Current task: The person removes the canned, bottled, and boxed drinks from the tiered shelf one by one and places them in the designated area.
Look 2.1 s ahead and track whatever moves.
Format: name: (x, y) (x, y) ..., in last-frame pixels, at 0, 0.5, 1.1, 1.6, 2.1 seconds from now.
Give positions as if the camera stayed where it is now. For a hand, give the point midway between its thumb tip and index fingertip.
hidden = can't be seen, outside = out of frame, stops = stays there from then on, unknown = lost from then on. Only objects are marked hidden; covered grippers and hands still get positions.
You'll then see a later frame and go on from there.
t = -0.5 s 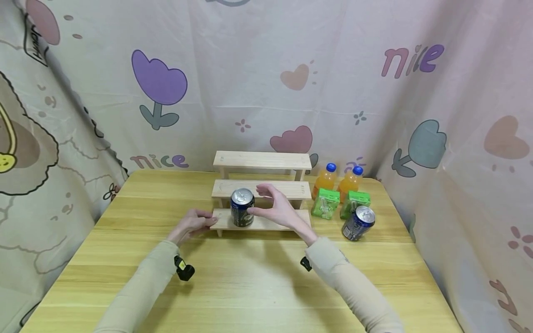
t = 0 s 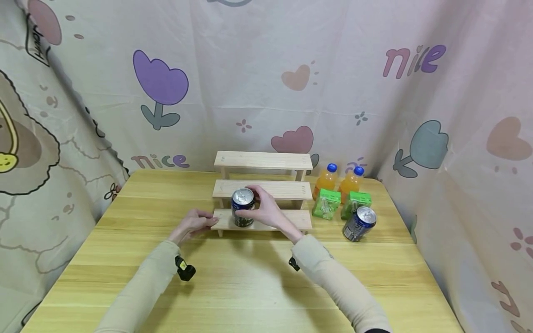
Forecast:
dark blue drink can: (243, 208) (244, 208) (264, 208) (306, 210) (327, 216)
right hand: (234, 202) (233, 201) (256, 201) (301, 203) (324, 210)

